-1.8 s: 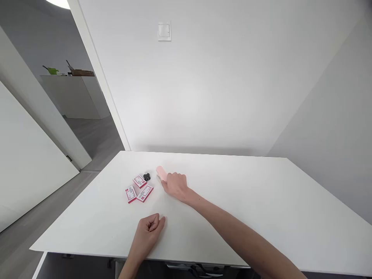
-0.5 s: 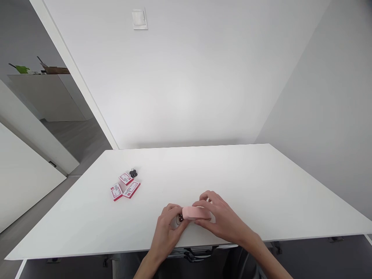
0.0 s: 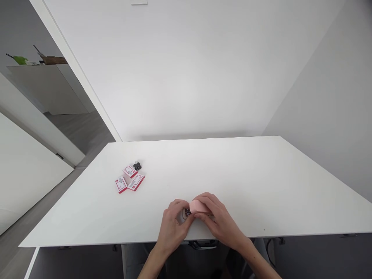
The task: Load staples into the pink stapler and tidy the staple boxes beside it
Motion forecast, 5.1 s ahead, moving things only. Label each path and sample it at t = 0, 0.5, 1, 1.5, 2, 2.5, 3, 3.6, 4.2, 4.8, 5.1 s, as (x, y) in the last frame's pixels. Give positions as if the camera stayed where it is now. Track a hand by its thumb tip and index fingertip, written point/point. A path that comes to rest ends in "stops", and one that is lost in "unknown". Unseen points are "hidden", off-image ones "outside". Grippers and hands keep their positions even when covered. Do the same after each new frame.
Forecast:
pink stapler: (198, 208) (204, 208) (207, 207) (204, 207) (205, 211) stops
red and white staple box: (136, 182) (136, 182) (136, 182) (136, 182) (138, 181) (150, 188) (177, 239) (190, 252) (190, 237) (160, 194) (157, 194)
silver strip of staples: hidden hidden hidden hidden hidden hidden hidden hidden (175, 245) (165, 213) (161, 202)
left hand: (195, 211)/(195, 212) (199, 213)/(199, 210) (202, 214)/(203, 208) (188, 205)/(190, 201) (138, 187)/(131, 182) (149, 198)/(148, 190) (172, 255)/(170, 233) (184, 266)/(189, 241) (174, 252)/(176, 227) (155, 201)/(158, 193) (153, 197)/(154, 191)
right hand: (198, 212)/(194, 207) (209, 207)/(203, 204) (211, 211)/(206, 202) (242, 197)/(231, 191) (232, 198)/(226, 197) (232, 198)/(226, 197) (219, 259)/(211, 248) (209, 255)/(197, 243) (205, 238)/(197, 233) (170, 199)/(160, 199) (167, 197)/(157, 198)

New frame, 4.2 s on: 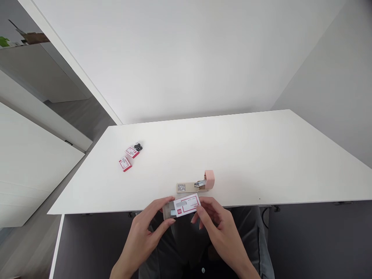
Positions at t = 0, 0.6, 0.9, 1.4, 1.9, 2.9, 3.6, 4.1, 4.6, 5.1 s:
red and white staple box: (185, 206) (154, 172) (151, 172) (157, 174) (154, 179) (136, 168) stops
silver strip of staples: (173, 212) (163, 188) (160, 178) (160, 178) (160, 178) (160, 178) (158, 176) (164, 174) (182, 178) (197, 183)
left hand: (171, 218)/(173, 199) (154, 178)/(156, 171) (151, 174)/(152, 170) (152, 178)/(153, 176) (154, 183)/(152, 181) (133, 171)/(126, 169) (161, 177)/(162, 176) (162, 174)/(167, 171) (182, 180)/(185, 176) (198, 185)/(200, 181)
right hand: (198, 206)/(192, 202) (165, 175)/(156, 175) (163, 174)/(154, 175) (166, 172)/(168, 174) (163, 177)/(163, 168) (245, 170)/(245, 169) (242, 172)/(240, 171) stops

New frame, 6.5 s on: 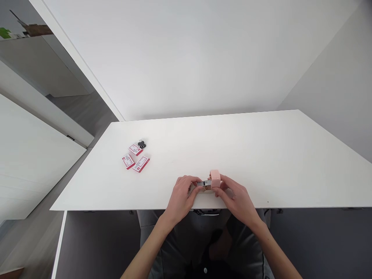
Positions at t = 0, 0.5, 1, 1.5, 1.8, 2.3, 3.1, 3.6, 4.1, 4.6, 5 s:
pink stapler: (208, 183) (205, 180) (203, 182) (203, 181) (203, 181) (202, 183) (203, 183) (214, 170) (217, 163) (211, 161) (211, 161)
red and white staple box: (141, 164) (141, 164) (141, 164) (141, 164) (141, 164) (141, 164) (141, 164) (143, 162) (180, 166) (189, 167) (203, 166)
left hand: (201, 186)/(201, 184) (196, 183)/(197, 181) (194, 184)/(195, 183) (188, 192)/(194, 175) (187, 192)/(194, 176) (183, 189)/(192, 177) (173, 183)/(176, 172) (148, 177)/(147, 163) (179, 181)/(187, 171) (190, 173)/(187, 154) (204, 176)/(202, 153)
right hand: (214, 186)/(211, 179) (213, 185)/(208, 175) (212, 187)/(207, 178) (210, 187)/(207, 178) (210, 187)/(207, 178) (209, 187)/(205, 178) (209, 188)/(208, 182) (218, 176)/(221, 175) (216, 166)/(223, 170) (212, 166)/(218, 168) (211, 166)/(216, 170)

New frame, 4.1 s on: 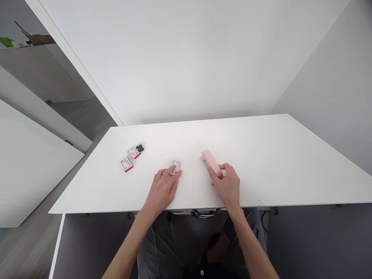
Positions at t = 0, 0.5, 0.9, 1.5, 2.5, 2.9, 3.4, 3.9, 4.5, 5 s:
red and white staple box: (176, 167) (184, 168) (198, 167) (201, 172) stops
red and white staple box: (127, 164) (127, 164) (127, 164) (127, 164) (128, 153) (131, 151) (167, 158) (197, 165) stops
red and white staple box: (134, 153) (134, 153) (134, 153) (134, 153) (134, 153) (135, 155) (171, 162) (198, 172) stops
left hand: (176, 182)/(183, 172) (187, 175)/(183, 156) (200, 177)/(197, 156) (179, 167)/(173, 150) (135, 156)/(119, 147) (140, 154)/(124, 146) (171, 168)/(162, 148) (200, 175)/(196, 151) (196, 178)/(191, 152) (194, 175)/(191, 153)
right hand: (210, 168)/(217, 171) (206, 167)/(213, 170) (205, 168)/(210, 172) (207, 170)/(212, 173) (214, 169)/(215, 173) (213, 169)/(215, 173) (216, 169)/(216, 172) (213, 169)/(214, 172) (212, 169)/(213, 171) (209, 169)/(209, 165)

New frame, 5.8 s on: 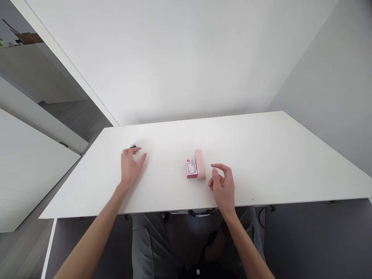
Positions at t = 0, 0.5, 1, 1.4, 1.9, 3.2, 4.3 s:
pink stapler: (200, 164) (200, 164) (200, 164) (200, 164) (200, 164) (208, 164) (267, 160)
red and white staple box: (192, 177) (192, 177) (192, 177) (192, 177) (192, 177) (199, 179) (260, 176)
red and white staple box: (191, 167) (191, 167) (191, 167) (191, 167) (191, 167) (200, 168) (258, 165)
red and white staple box: (192, 175) (192, 175) (192, 175) (192, 175) (192, 175) (202, 176) (259, 173)
black binder clips: (133, 146) (136, 148) (184, 150) (190, 155) (191, 157) (196, 157) (249, 154)
left hand: (145, 154)/(141, 149) (141, 148)/(140, 148) (190, 152)/(186, 151) (195, 151)/(191, 154) (190, 145)/(191, 150) (143, 155)/(145, 150) (144, 155)/(145, 149)
right hand: (214, 169)/(213, 168) (212, 169)/(212, 169) (211, 169)/(211, 169) (212, 168)/(212, 168) (212, 168)/(211, 167) (170, 161)/(179, 150) (224, 150)/(233, 143)

